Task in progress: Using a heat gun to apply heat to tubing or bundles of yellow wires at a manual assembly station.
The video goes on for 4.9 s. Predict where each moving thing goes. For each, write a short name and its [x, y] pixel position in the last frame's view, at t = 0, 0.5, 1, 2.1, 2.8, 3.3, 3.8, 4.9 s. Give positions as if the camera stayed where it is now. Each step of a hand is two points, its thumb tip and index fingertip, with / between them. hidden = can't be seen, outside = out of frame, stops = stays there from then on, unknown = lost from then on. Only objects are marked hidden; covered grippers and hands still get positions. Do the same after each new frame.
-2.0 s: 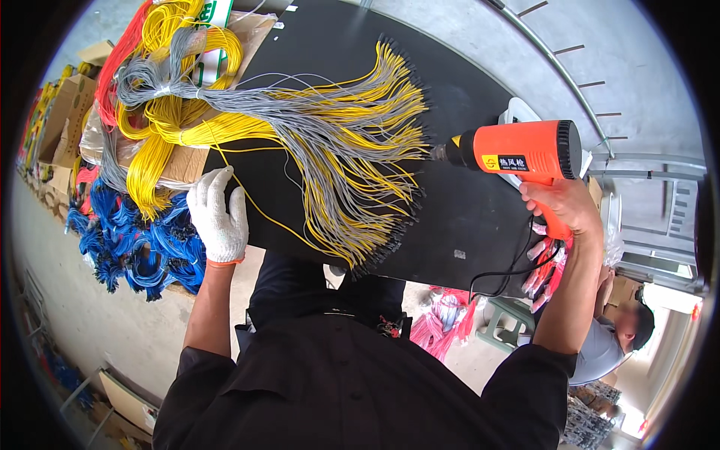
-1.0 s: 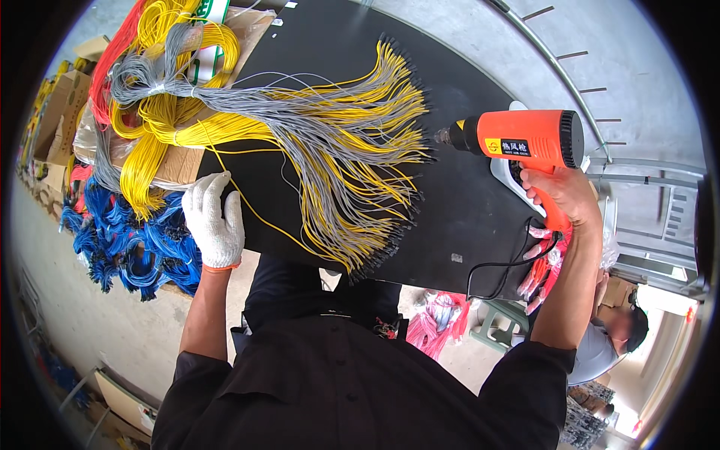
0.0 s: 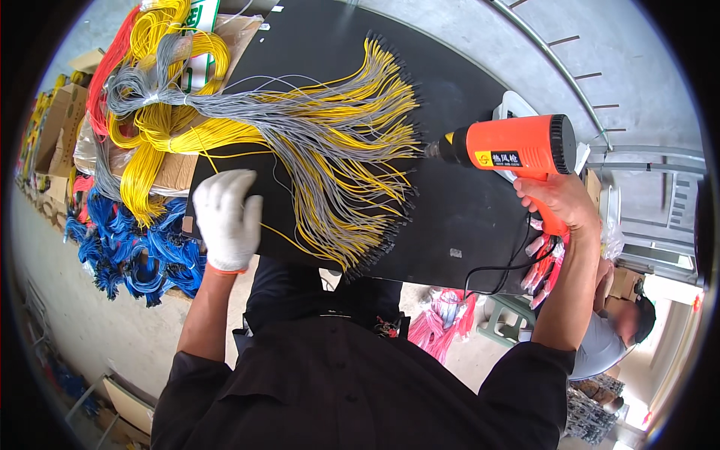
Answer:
orange heat gun: [512, 147] [526, 164] [518, 157] [522, 141] [514, 147] [508, 149] [511, 153] [492, 119]
left hand: [254, 196]/[254, 175] [398, 192]/[397, 178] [397, 192]/[390, 181] [392, 182]/[389, 162] [393, 170]/[390, 149] [395, 173]/[394, 146] [397, 180]/[392, 160] [254, 200]/[252, 178]
right hand: [517, 187]/[519, 179] [524, 201]/[526, 192] [518, 194]/[520, 186] [522, 179]/[524, 170] [516, 188]/[519, 181] [512, 192]/[517, 184] [514, 195]/[519, 187] [500, 164]/[503, 156]

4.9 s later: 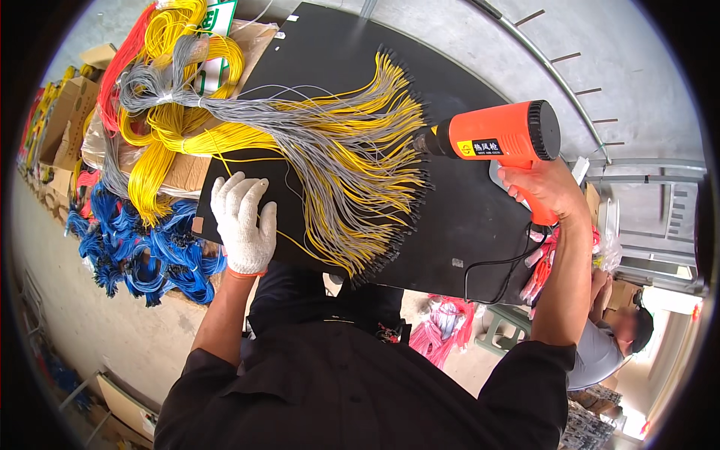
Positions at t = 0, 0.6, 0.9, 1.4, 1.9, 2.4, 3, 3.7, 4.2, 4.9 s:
orange heat gun: [495, 134] [492, 123] [499, 133] [491, 122] [515, 167] [496, 139] [500, 154] [503, 114] [509, 119] [506, 106]
left hand: [265, 204]/[265, 182] [268, 205]/[265, 183] [273, 205]/[272, 184] [388, 178]/[386, 165] [388, 183]/[385, 167] [367, 188]/[374, 164] [333, 214]/[343, 186] [394, 217]/[395, 189] [387, 225]/[394, 195] [386, 229]/[391, 202]
right hand: [502, 176]/[505, 169] [498, 163]/[501, 158] [506, 173]/[510, 168] [495, 164]/[501, 162] [520, 209]/[524, 203] [499, 180]/[502, 177] [501, 197]/[508, 191] [504, 147]/[507, 150] [509, 154]/[513, 156] [508, 140]/[511, 141]

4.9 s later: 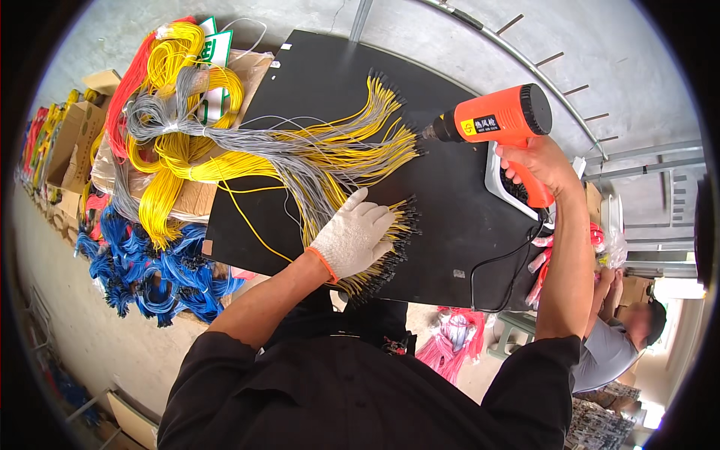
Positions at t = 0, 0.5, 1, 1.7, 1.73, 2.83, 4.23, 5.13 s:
orange heat gun: [493, 117] [483, 100] [471, 90] [484, 105] [487, 108] [502, 144] [487, 125] [488, 124]
left hand: [386, 246]/[389, 219] [369, 252]/[376, 225] [366, 245]/[376, 219] [379, 221]/[383, 193] [379, 220]/[383, 192] [402, 192]/[399, 163] [408, 197]/[402, 173] [410, 196]/[402, 173]
right hand: [497, 150]/[501, 150] [488, 131]/[493, 131] [476, 119]/[481, 119] [494, 135]/[499, 135] [496, 139]/[501, 139] [508, 182]/[510, 177] [494, 161]/[498, 160] [495, 157]/[499, 156]

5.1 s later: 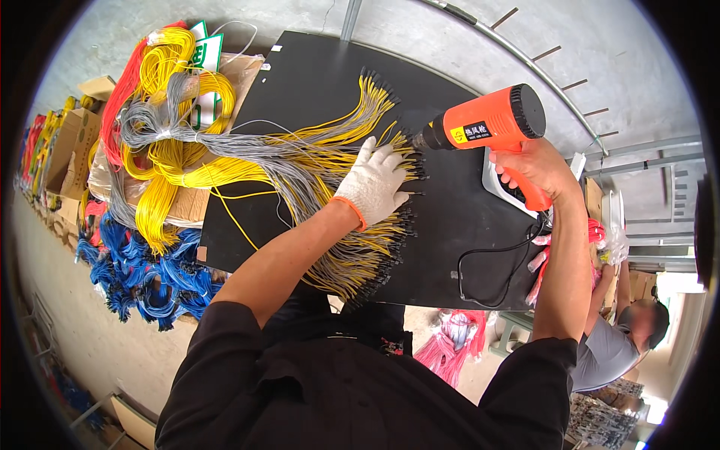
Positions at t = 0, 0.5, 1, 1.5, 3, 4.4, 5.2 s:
orange heat gun: [484, 121] [480, 115] [469, 110] [459, 93] [462, 90] [458, 69] [439, 56]
left hand: [406, 197]/[397, 173] [397, 183]/[388, 150] [410, 206]/[404, 177] [324, 262]/[311, 267] [399, 176]/[384, 162] [394, 215]/[387, 193] [286, 229]/[280, 204]
right hand: [491, 156]/[495, 155] [486, 149]/[490, 149] [476, 144]/[481, 144] [467, 127]/[474, 127] [472, 125]/[476, 125] [462, 98]/[467, 97] [446, 85]/[452, 85]

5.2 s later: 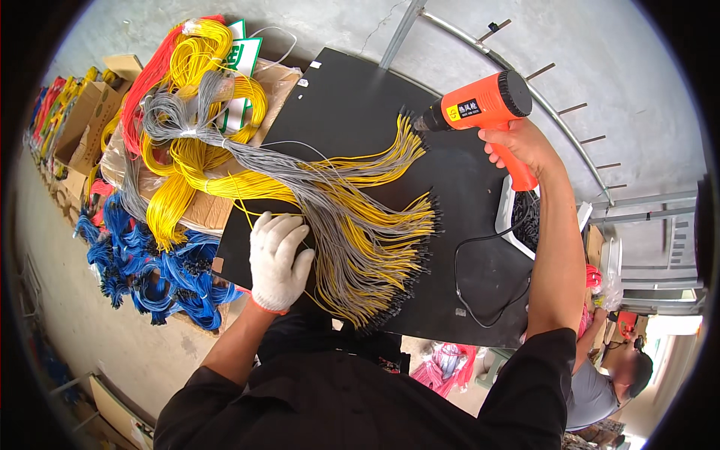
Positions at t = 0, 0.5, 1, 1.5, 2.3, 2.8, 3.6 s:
orange heat gun: [477, 103] [471, 91] [461, 83] [459, 83] [466, 82] [463, 84] [466, 91]
left hand: [308, 252]/[308, 228] [297, 258]/[293, 237] [293, 257]/[292, 236] [293, 257]/[291, 237] [416, 150]/[404, 130] [404, 141]/[389, 121] [412, 160]/[401, 141]
right hand: [480, 134]/[485, 133] [472, 119]/[477, 119] [463, 110]/[469, 108] [462, 111]/[468, 109] [468, 112]/[472, 110] [465, 114]/[468, 113] [470, 118]/[475, 117]

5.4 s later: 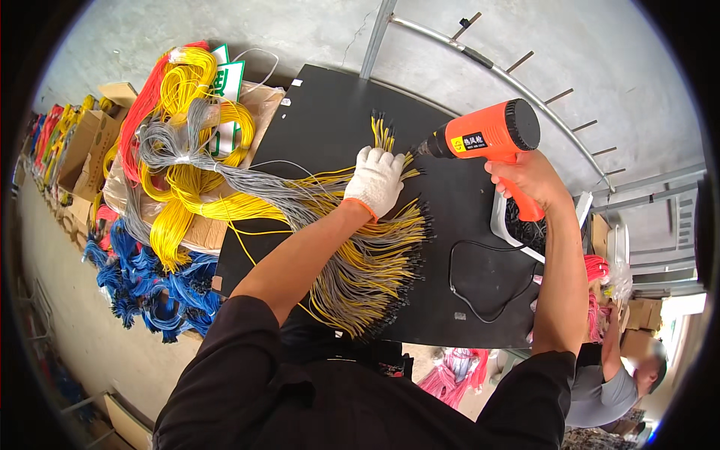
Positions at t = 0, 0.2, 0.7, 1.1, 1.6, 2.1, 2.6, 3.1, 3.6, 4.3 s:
orange heat gun: [483, 134] [482, 136] [466, 132] [460, 130] [450, 112] [440, 107] [428, 90] [414, 78] [395, 72] [441, 94]
left hand: [401, 183]/[402, 163] [396, 182]/[404, 167] [393, 181]/[406, 170] [394, 181]/[404, 171] [401, 183]/[399, 178] [406, 179]/[399, 177] [453, 242]/[442, 243] [487, 323]/[463, 297] [485, 353]/[460, 318] [484, 354]/[478, 335]
right hand: [487, 167]/[492, 167] [486, 170]/[491, 168] [473, 165]/[478, 161] [468, 162]/[474, 158] [456, 143]/[462, 140] [449, 139]/[457, 137] [436, 120]/[443, 118] [422, 109]/[432, 106] [408, 99]/[420, 98] [451, 125]/[461, 125]

